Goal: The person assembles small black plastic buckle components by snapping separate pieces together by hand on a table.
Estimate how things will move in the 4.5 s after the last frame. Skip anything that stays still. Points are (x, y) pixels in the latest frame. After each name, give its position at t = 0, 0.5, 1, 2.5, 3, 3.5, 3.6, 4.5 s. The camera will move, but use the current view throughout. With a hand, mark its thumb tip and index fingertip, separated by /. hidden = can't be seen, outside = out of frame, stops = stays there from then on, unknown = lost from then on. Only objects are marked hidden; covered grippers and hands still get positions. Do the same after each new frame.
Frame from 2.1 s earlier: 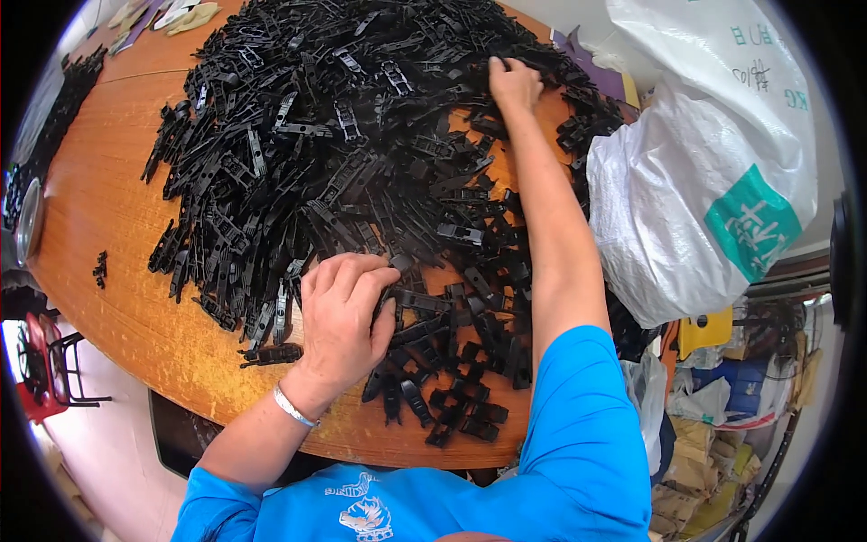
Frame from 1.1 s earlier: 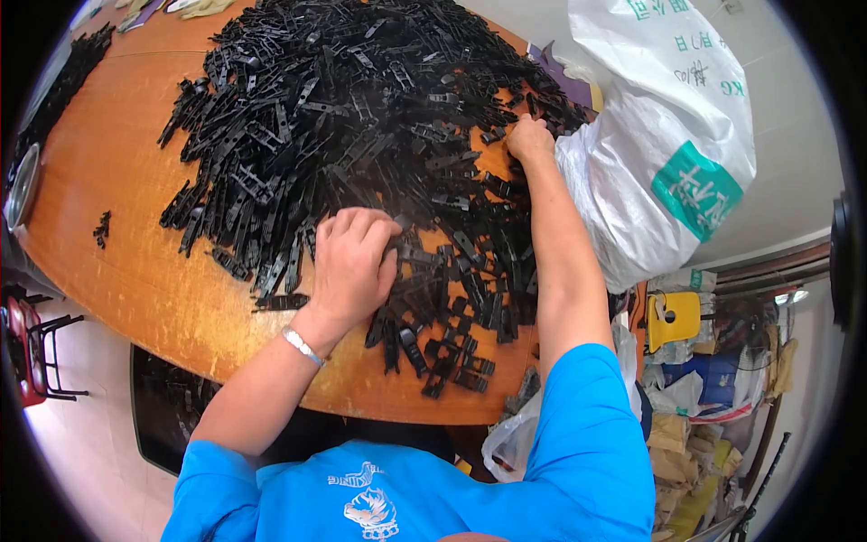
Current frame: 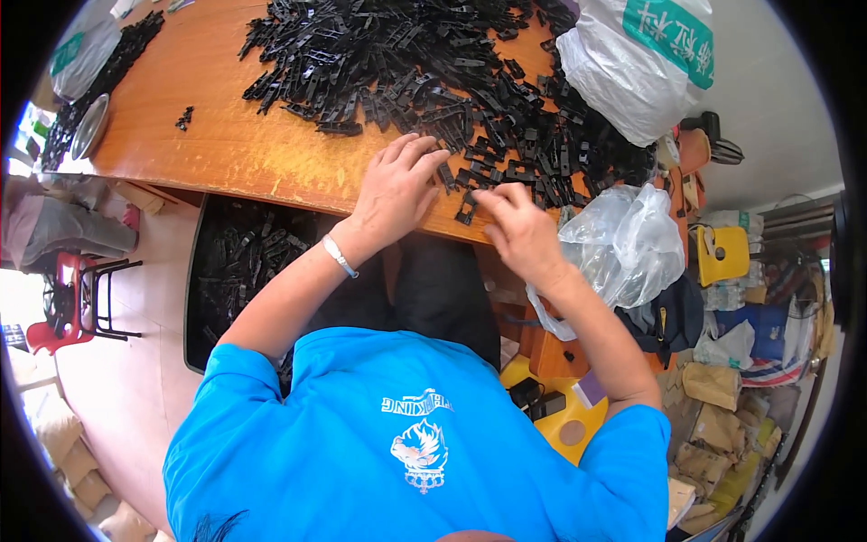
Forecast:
long black plastic buckle piece: hidden (420, 176) hidden (370, 235) hidden hidden hidden hidden
short black plastic buckle clip: (467, 209) (465, 188) (468, 195) (392, 243) hidden hidden hidden hidden
long black plastic buckle piece: hidden hidden hidden (388, 153) (388, 153) (397, 138) (376, 155) (380, 217)
short black plastic buckle clip: hidden hidden hidden (513, 196) (514, 195) (458, 200) (456, 199) (402, 219)
left hand: (432, 187)/(443, 152) (421, 193)/(425, 163) (431, 166)/(425, 148) (382, 247)/(384, 210) (312, 212)/(309, 192) (388, 150)/(397, 124) (373, 157)/(375, 129) (384, 228)/(384, 202)
right hand: (489, 225)/(481, 197) (467, 197)/(468, 175) (467, 208)/(474, 192) (392, 256)/(390, 226) (512, 207)/(524, 188) (480, 194)/(483, 183) (479, 197)/(469, 181) (413, 232)/(408, 207)

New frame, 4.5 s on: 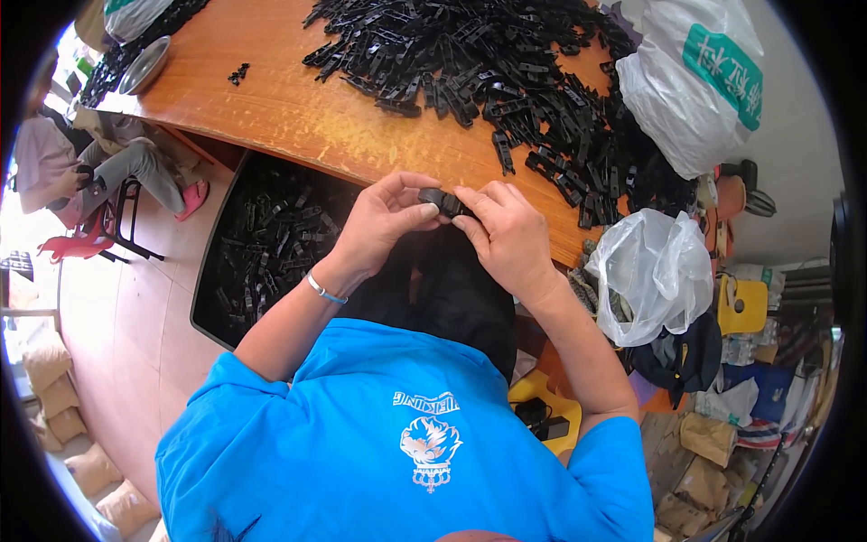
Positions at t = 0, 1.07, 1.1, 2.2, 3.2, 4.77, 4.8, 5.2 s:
long black plastic buckle piece: (504, 152) (504, 155) (506, 158) (479, 184) (422, 207) hidden hidden hidden
short black plastic buckle clip: hidden (533, 165) (532, 169) (498, 181) (434, 212) hidden hidden hidden
long black plastic buckle piece: hidden hidden hidden hidden hidden (421, 148) (423, 150) (434, 169)
short black plastic buckle clip: hidden hidden hidden hidden hidden (492, 177) (493, 175) (457, 175)
left hand: (433, 211)/(436, 185) (465, 159)/(479, 143) (482, 157)/(498, 143) (471, 173)/(477, 170) (435, 221)/(445, 184) (415, 143)/(416, 128) (415, 146)/(416, 132) (429, 177)/(438, 160)
right hand: (461, 221)/(461, 194) (538, 179)/(542, 162) (538, 178)/(541, 163) (504, 191)/(509, 158) (432, 230)/(438, 198) (496, 191)/(499, 171) (497, 190)/(500, 170) (468, 189)/(471, 166)

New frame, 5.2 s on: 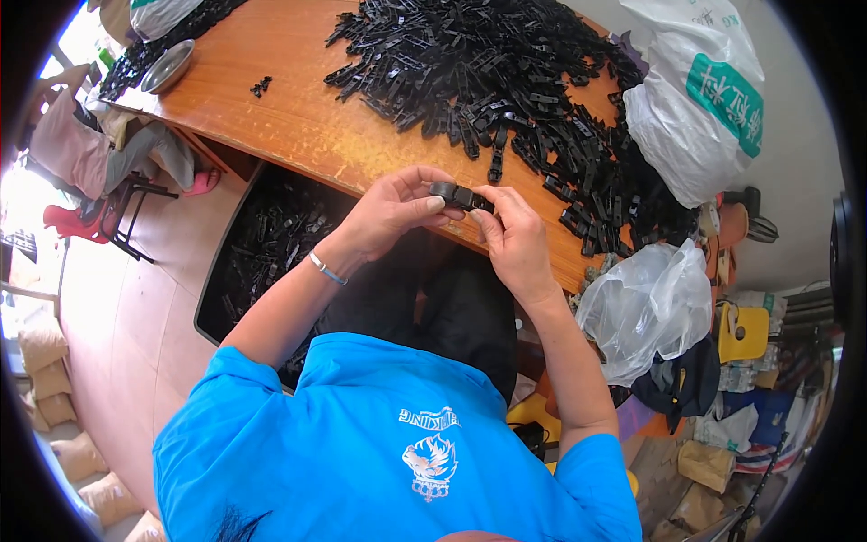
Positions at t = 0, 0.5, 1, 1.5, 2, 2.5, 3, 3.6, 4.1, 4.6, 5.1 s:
long black plastic buckle piece: (446, 192) (431, 220) hidden hidden hidden hidden hidden hidden hidden hidden hidden
short black plastic buckle clip: (467, 199) (458, 228) hidden hidden hidden hidden hidden hidden hidden hidden hidden
long black plastic buckle piece: (497, 159) (497, 159) (497, 159) (497, 168) (472, 181) (474, 193) (425, 219) hidden hidden hidden hidden
short black plastic buckle clip: hidden hidden hidden (523, 200) (524, 203) (497, 207) (448, 231) hidden hidden hidden hidden
long black plastic buckle piece: hidden hidden hidden hidden hidden hidden hidden hidden hidden (492, 184) (475, 204)
short black plastic buckle clip: hidden hidden hidden hidden hidden hidden hidden (522, 181) (531, 213) (512, 200) (498, 219)
left hand: (440, 199)/(450, 184) (435, 230)/(443, 195) (413, 192)/(430, 171) (484, 176)/(496, 166) (462, 184)/(464, 168) (471, 204)/(475, 184) (428, 227)/(438, 205) (517, 153)/(517, 147) (511, 154)/(513, 152) (482, 187)/(482, 168) (470, 205)/(469, 184)
right hand: (477, 212)/(480, 191) (450, 240)/(450, 222) (541, 188)/(545, 178) (540, 202)/(533, 191) (519, 211)/(535, 206) (494, 218)/(494, 195) (440, 239)/(439, 229) (529, 188)/(527, 172) (534, 214)/(543, 207) (507, 209)/(514, 193) (488, 226)/(499, 209)

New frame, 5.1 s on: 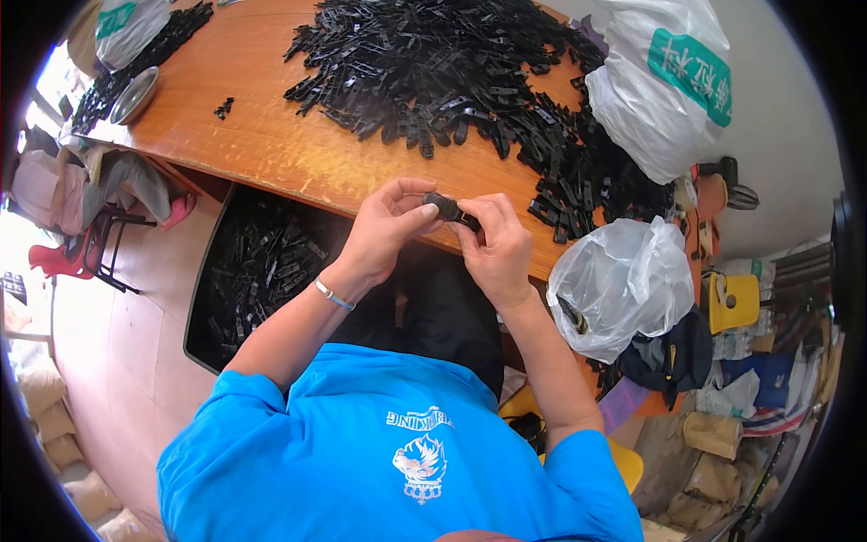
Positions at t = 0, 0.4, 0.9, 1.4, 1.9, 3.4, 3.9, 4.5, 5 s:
long black plastic buckle piece: (439, 205) (424, 219) hidden hidden hidden hidden hidden hidden hidden
short black plastic buckle clip: hidden hidden (542, 210) (487, 180) (501, 203) hidden hidden hidden hidden
long black plastic buckle piece: hidden hidden hidden hidden (427, 189) (450, 233) (452, 224) (434, 203) (442, 212)
short black plastic buckle clip: hidden hidden hidden hidden (497, 163) (497, 163) (490, 162) (455, 215) (461, 219)
left hand: (433, 206)/(432, 185) (429, 227)/(431, 199) (319, 202)/(313, 195) (416, 147)/(431, 138) (433, 160)/(435, 134) (346, 232)/(354, 197) (438, 237)/(454, 220) (430, 201)/(428, 189) (432, 206)/(436, 203)
right hand: (454, 225)/(462, 207) (438, 232)/(441, 214) (547, 224)/(558, 205) (496, 185)/(502, 174) (500, 210)/(512, 190) (495, 190)/(496, 177) (502, 163)/(501, 157) (461, 227)/(463, 201) (461, 231)/(464, 206)

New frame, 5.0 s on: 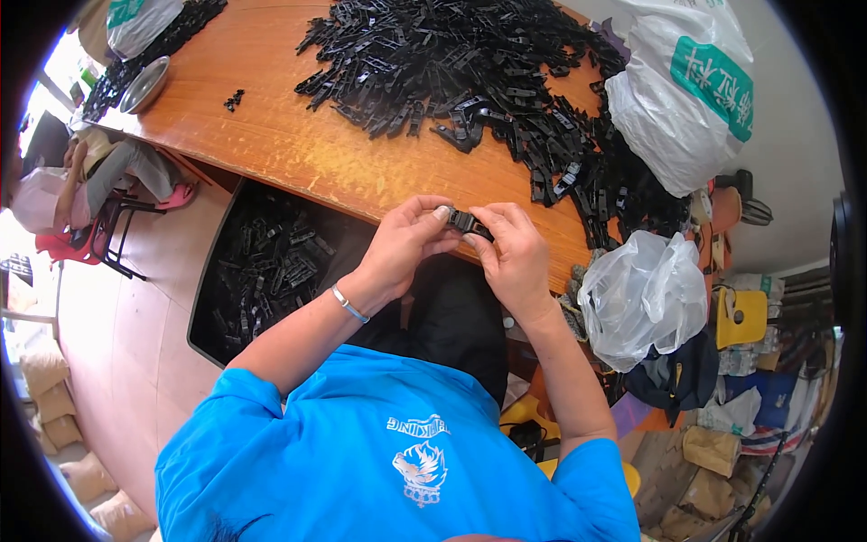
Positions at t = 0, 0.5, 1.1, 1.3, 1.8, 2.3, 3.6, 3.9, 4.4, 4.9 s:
long black plastic buckle piece: (454, 217) (433, 236) hidden hidden hidden hidden hidden hidden hidden hidden
short black plastic buckle clip: (473, 225) (456, 246) hidden hidden hidden hidden hidden hidden hidden hidden
long black plastic buckle piece: hidden hidden hidden hidden (466, 142) (460, 196) hidden hidden hidden hidden
short black plastic buckle clip: hidden hidden hidden hidden (545, 188) (490, 200) hidden hidden hidden hidden
long black plastic buckle piece: hidden hidden hidden hidden hidden hidden hidden hidden (451, 169) (441, 198)
short black plastic buckle clip: hidden hidden hidden hidden (515, 184) (515, 184) (509, 185) (502, 202) (489, 180) (468, 205)
left hand: (443, 210)/(448, 206) (444, 246)/(439, 219) (308, 188)/(307, 184) (414, 160)/(419, 146) (454, 154)/(464, 139) (465, 187)/(466, 173) (426, 142)/(418, 124) (425, 119)/(423, 107) (446, 169)/(450, 150) (445, 213)/(455, 187)
right hand: (473, 237)/(477, 212) (450, 258)/(456, 229) (548, 188)/(559, 185) (538, 186)/(549, 184) (537, 194)/(549, 181) (485, 216)/(494, 193) (507, 196)/(518, 179) (503, 212)/(510, 196) (484, 197)/(490, 173) (467, 214)/(462, 193)

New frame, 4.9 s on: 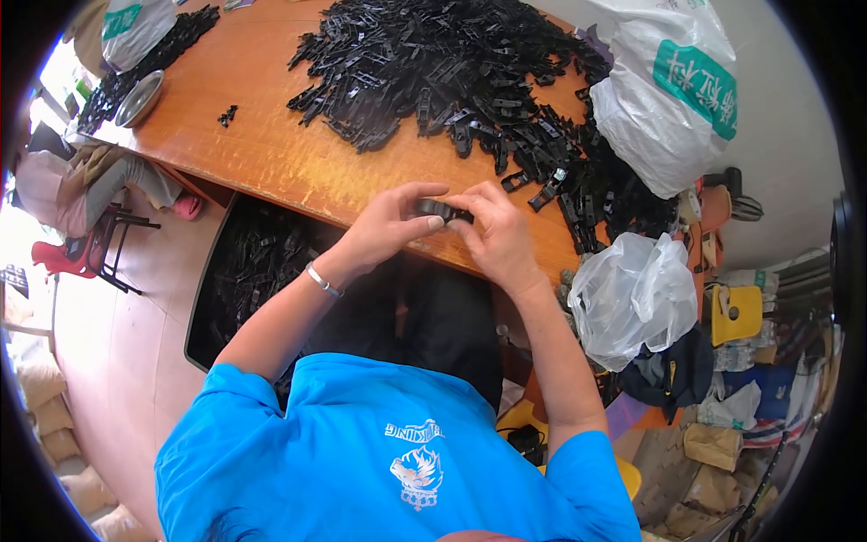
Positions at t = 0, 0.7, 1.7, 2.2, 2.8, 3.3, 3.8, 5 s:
long black plastic buckle piece: hidden hidden (421, 145) (443, 198) (437, 233) (398, 300) hidden hidden
short black plastic buckle clip: hidden (511, 185) (483, 209) (474, 208) (458, 236) (422, 306) hidden hidden
left hand: (436, 223)/(445, 198) (364, 188)/(366, 172) (410, 149)/(410, 141) (431, 202)/(433, 187) (428, 235)/(432, 216) (406, 310)/(413, 276) (266, 324)/(266, 318) (282, 356)/(270, 330)
right hand: (458, 223)/(452, 203) (509, 195)/(507, 179) (482, 218)/(486, 197) (480, 217)/(481, 195) (459, 246)/(460, 222) (408, 311)/(404, 288) (414, 319)/(406, 288) (413, 320)/(404, 293)

